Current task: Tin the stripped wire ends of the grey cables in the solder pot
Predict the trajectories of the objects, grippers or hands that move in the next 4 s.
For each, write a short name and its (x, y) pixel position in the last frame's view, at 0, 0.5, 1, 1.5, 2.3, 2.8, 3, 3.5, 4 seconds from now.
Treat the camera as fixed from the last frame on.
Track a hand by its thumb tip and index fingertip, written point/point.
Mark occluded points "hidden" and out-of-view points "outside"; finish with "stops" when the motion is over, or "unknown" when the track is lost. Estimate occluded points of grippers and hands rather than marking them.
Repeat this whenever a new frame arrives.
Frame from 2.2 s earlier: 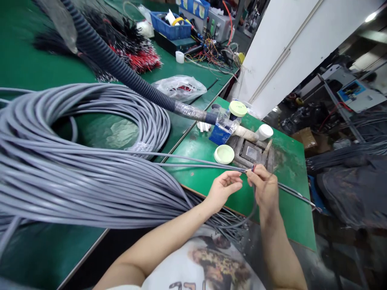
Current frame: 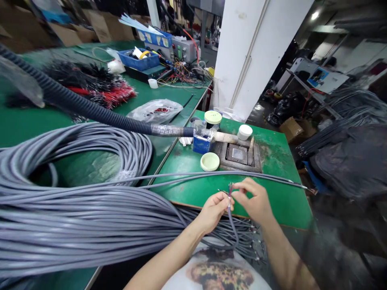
grey cable with stripped end: (233, 226) (235, 227) (237, 228) (231, 221) (229, 227) (223, 222) (228, 222) (263, 199) (246, 183)
left hand: (230, 198)/(229, 205) (236, 210)/(235, 212) (237, 209)/(235, 209) (227, 197)/(230, 199) (228, 205)/(232, 208) (216, 194)/(221, 196) (216, 186)/(221, 190) (213, 201)/(218, 198) (210, 198)/(214, 193)
right hand: (237, 189)/(236, 189) (242, 175)/(240, 184) (232, 191)/(230, 198) (236, 191)/(232, 193) (229, 185)/(232, 189) (233, 194)/(224, 190) (225, 207)/(215, 204) (239, 158)/(233, 156) (220, 147)/(217, 148)

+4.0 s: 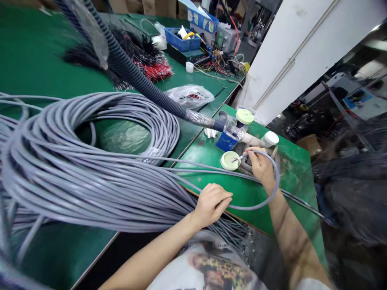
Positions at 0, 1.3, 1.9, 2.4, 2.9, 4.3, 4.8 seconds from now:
grey cable with stripped end: (271, 197) (270, 197) (263, 189) (264, 191) (253, 209) (254, 224) (252, 223)
left hand: (228, 201)/(234, 197) (227, 197)/(231, 194) (229, 195)/(233, 192) (228, 194)/(232, 191) (253, 195)/(255, 206) (258, 210)/(250, 223) (254, 209)/(251, 221)
right hand: (250, 152)/(246, 152) (260, 149)/(257, 148) (273, 150)/(271, 151) (273, 153)/(271, 153) (254, 225)/(258, 216) (250, 228)/(249, 224) (251, 229)/(248, 226)

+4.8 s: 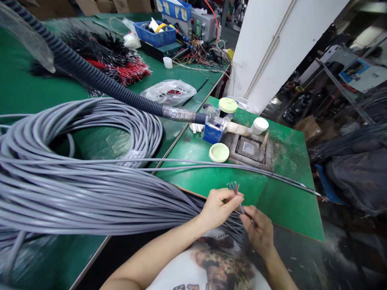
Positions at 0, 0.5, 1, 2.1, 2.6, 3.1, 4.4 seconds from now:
grey cable with stripped end: (242, 210) (262, 224) hidden hidden hidden hidden hidden
grey cable with stripped end: (184, 161) (184, 161) (206, 165) (251, 233) (249, 229) (245, 219) (252, 211)
left hand: (242, 197)/(240, 209) (260, 214)/(263, 204) (250, 170)/(248, 169) (255, 203)/(247, 203) (245, 190)/(240, 191) (247, 192)/(240, 192) (238, 186)/(236, 189)

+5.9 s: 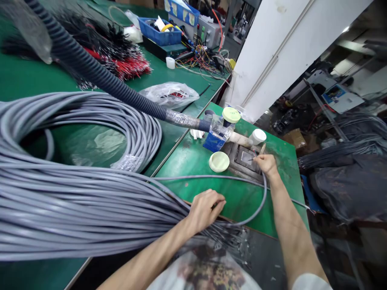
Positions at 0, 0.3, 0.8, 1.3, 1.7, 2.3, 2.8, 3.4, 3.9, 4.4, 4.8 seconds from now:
grey cable with stripped end: (260, 208) (258, 208) (259, 209) (251, 211) (249, 217) (248, 210) (252, 207) (260, 207) (263, 207) (253, 222) (251, 222)
left hand: (223, 202)/(224, 202) (223, 202)/(224, 202) (224, 202)/(225, 203) (222, 184)/(223, 182) (225, 174)/(224, 175) (229, 198)/(230, 198) (227, 201)/(229, 202) (227, 201)/(229, 202) (228, 201)/(229, 201) (239, 185)/(237, 182) (244, 197)/(246, 196)
right hand: (255, 157)/(256, 163) (253, 159)/(254, 164) (240, 159)/(247, 167) (227, 163)/(230, 173) (228, 174)/(225, 180) (225, 159)/(228, 167) (229, 157)/(233, 164) (254, 158)/(255, 164) (255, 158)/(260, 166) (240, 184)/(243, 196) (246, 193)/(244, 184)

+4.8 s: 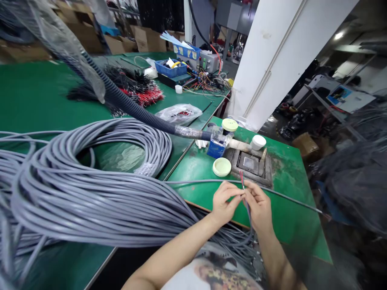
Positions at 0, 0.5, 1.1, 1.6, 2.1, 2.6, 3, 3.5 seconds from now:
grey cable with stripped end: (250, 217) (246, 218) (243, 243) (242, 232) (240, 223) (239, 217) (240, 217) (269, 205)
left hand: (242, 194)/(243, 192) (242, 199)/(244, 204) (245, 227)/(245, 229) (238, 213)/(240, 215) (233, 204)/(236, 207) (232, 200)/(234, 201) (224, 187)/(228, 190) (223, 209)/(229, 209)
right hand: (245, 191)/(243, 183) (245, 196)/(242, 193) (258, 180)/(261, 186) (237, 193)/(235, 196) (237, 193)/(236, 193) (238, 188)/(235, 189) (234, 203)/(225, 197) (236, 157)/(233, 156)

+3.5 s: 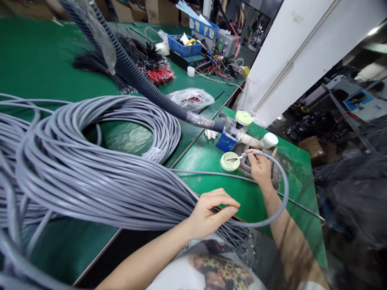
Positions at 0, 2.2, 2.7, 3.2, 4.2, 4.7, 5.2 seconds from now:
grey cable with stripped end: (281, 209) (298, 197) (298, 215) (308, 235) (263, 241) hidden hidden
grey cable with stripped end: (212, 173) (212, 173) (212, 173) (212, 173) (212, 173) (218, 175) (219, 200)
right hand: (250, 154)/(246, 153) (285, 155)/(280, 155) (286, 169)/(281, 168) (291, 187)/(287, 183) (255, 245)/(254, 246) unknown

